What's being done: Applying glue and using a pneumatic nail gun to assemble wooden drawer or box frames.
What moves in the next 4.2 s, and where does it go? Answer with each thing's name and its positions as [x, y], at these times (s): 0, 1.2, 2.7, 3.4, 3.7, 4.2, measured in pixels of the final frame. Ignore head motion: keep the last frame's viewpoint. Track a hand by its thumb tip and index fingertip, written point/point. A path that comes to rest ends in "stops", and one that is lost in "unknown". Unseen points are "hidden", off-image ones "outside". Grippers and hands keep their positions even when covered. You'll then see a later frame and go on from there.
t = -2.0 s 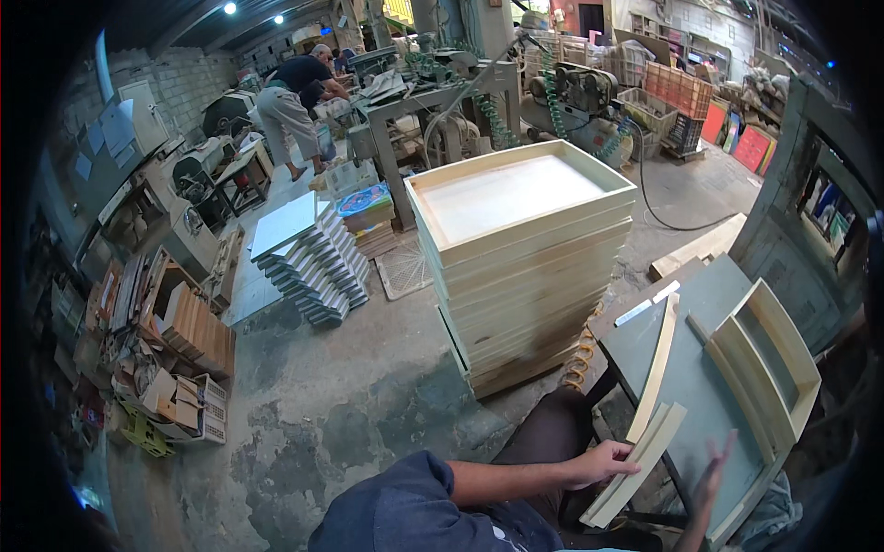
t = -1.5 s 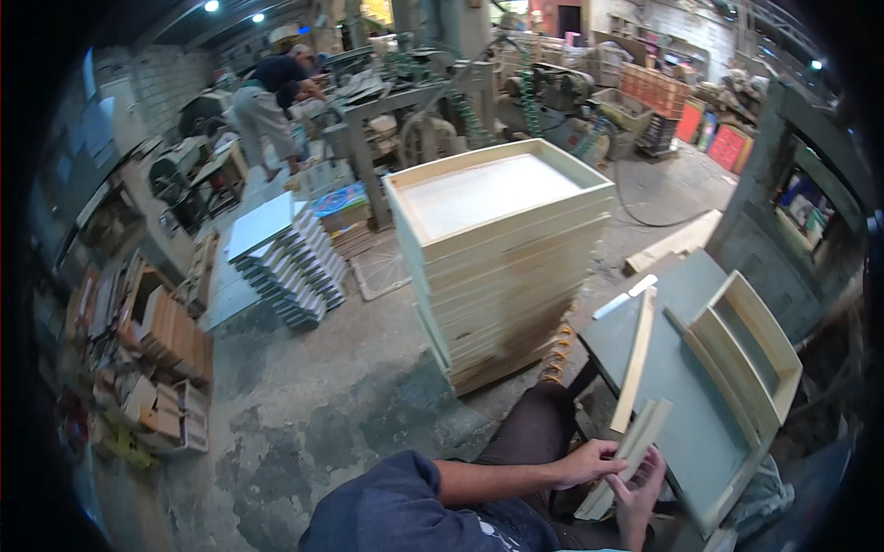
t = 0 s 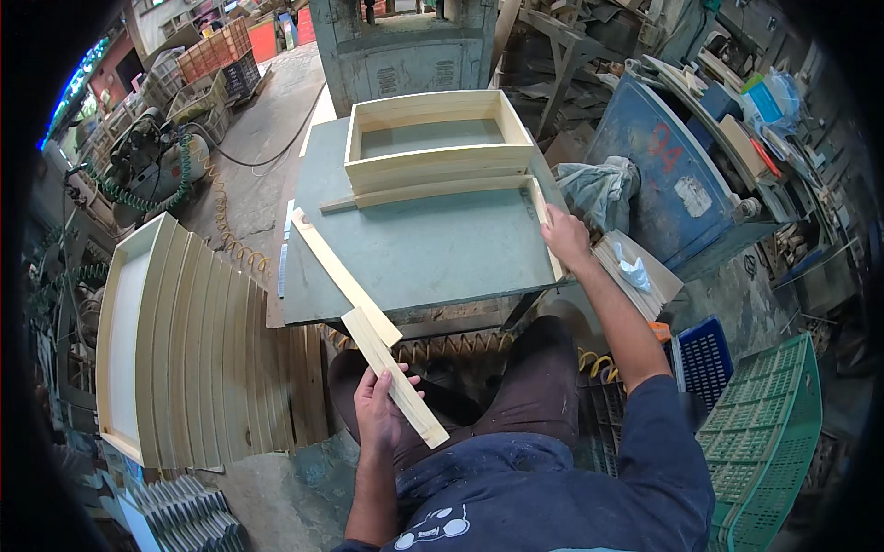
short wooden slat: [395, 377] [395, 380] [455, 310] [433, 335] [412, 328] [351, 273]
long wooden slat with a knot: [343, 277] [343, 277] [346, 268] [305, 266] stops
left hand: [384, 372]/[389, 354] [386, 374]/[389, 355] [390, 315]/[378, 313] [405, 338]/[403, 329] [420, 336]/[421, 330] [359, 267]/[349, 269]
right hand: [544, 224]/[548, 210] [543, 221]/[545, 197] [455, 328]/[455, 293] [438, 354]/[443, 305] [421, 360]/[430, 297] [412, 377]/[412, 344]

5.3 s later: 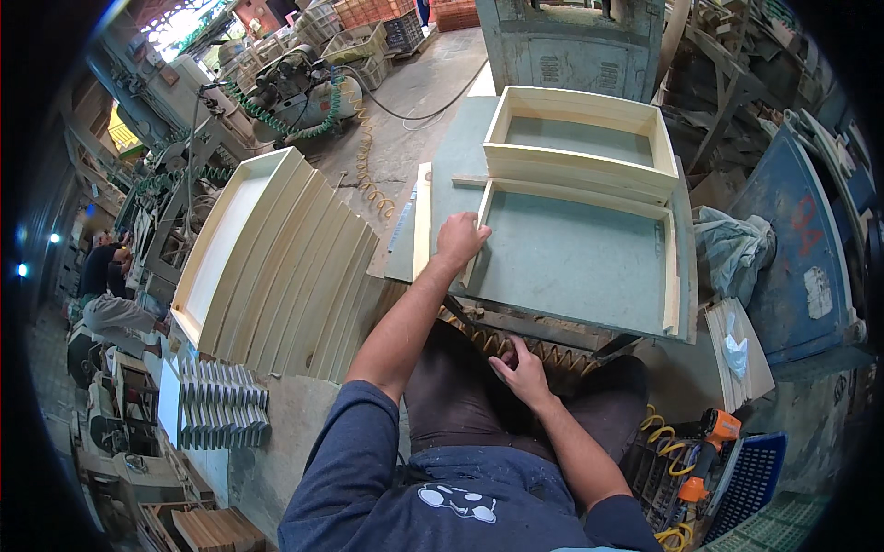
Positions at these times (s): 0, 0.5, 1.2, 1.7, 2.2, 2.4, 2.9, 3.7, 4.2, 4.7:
long wooden slat with a knot: [423, 228] [423, 228] [423, 228] [423, 228] [423, 228] [423, 228] [423, 228] [423, 228] [423, 228] [426, 249]
left hand: [485, 228]/[475, 221] [487, 229]/[477, 221] [494, 199]/[491, 192] [492, 199]/[489, 198] [492, 197]/[489, 197] [492, 197]/[488, 196] [493, 197]/[489, 195] [492, 196]/[486, 196] [490, 194]/[483, 191] [456, 182]/[441, 186]

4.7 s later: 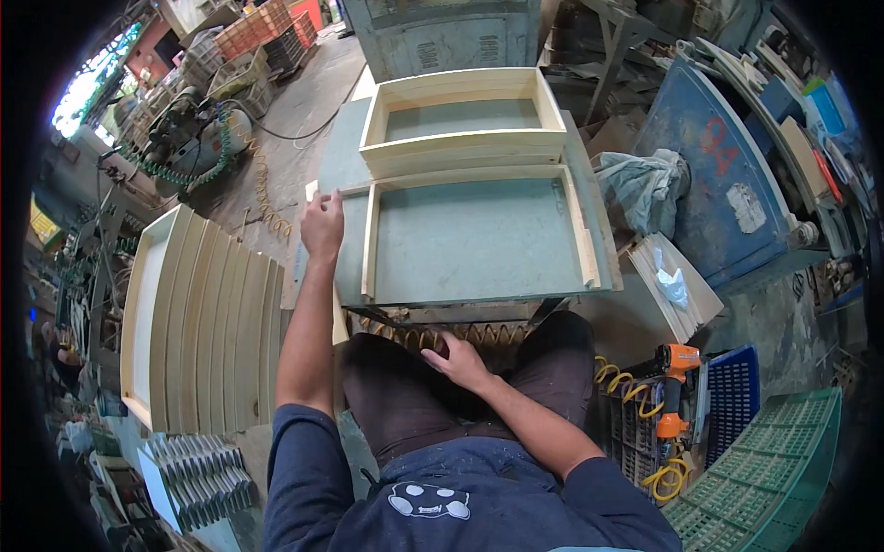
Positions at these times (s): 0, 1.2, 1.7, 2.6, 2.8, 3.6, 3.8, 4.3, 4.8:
long wooden slat with a knot: [326, 269] [374, 417] [405, 423] [476, 316] [471, 292] [476, 284] [476, 286] [474, 282] [482, 282]
left hand: [339, 195]/[327, 202] [373, 443]/[383, 427] [391, 467]/[404, 451] [361, 330]/[361, 316] [367, 301]/[362, 290] [362, 292]/[360, 283] [362, 291]/[361, 283] [360, 293]/[358, 283] [375, 292]/[372, 280]
right hand: [424, 354]/[431, 332] [467, 366]/[475, 325] [466, 397]/[481, 331] [601, 309]/[606, 298] [599, 287]/[599, 279] [592, 279]/[595, 273] [592, 279]/[596, 273] [591, 278]/[594, 268] [393, 269]/[403, 255]

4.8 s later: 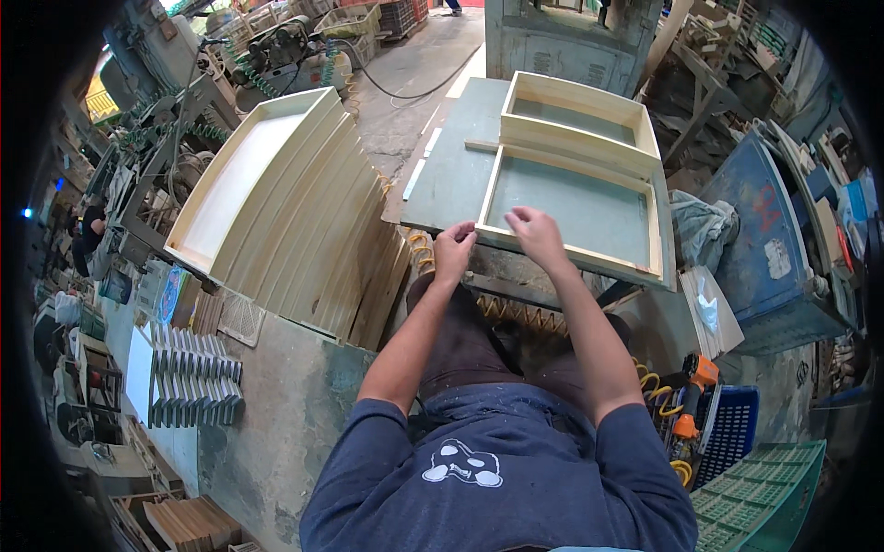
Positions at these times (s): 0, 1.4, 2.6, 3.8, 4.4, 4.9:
left hand: [473, 234]/[472, 224] [474, 232]/[475, 227] [571, 246]/[567, 237] [628, 280]/[632, 273] [624, 284]/[627, 278] [633, 291]/[633, 282]
right hand: [508, 214]/[514, 208] [480, 222]/[484, 222] [521, 312]/[523, 310] [512, 327]/[509, 324] [612, 321]/[607, 308] [645, 290]/[664, 277]

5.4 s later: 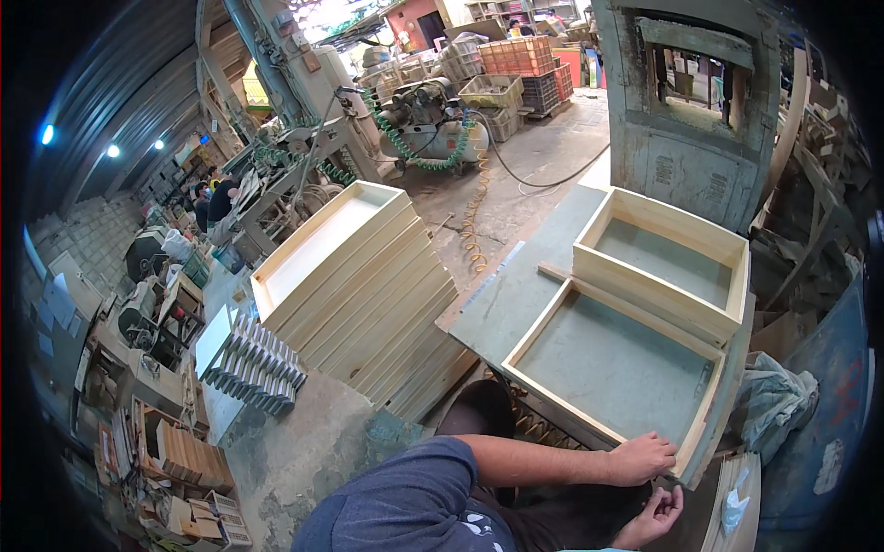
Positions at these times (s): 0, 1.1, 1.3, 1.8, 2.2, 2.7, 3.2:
orange pneumatic nail gun: hidden outside outside outside [645, 545] [650, 539] [651, 538]
left hand: [659, 476]/[660, 469] [657, 466]/[664, 459] [659, 471]/[667, 465] stops
right hand: [659, 491]/[685, 488] outside outside outside/[674, 551] outside/[658, 533] outside/[664, 525] outside/[666, 524]

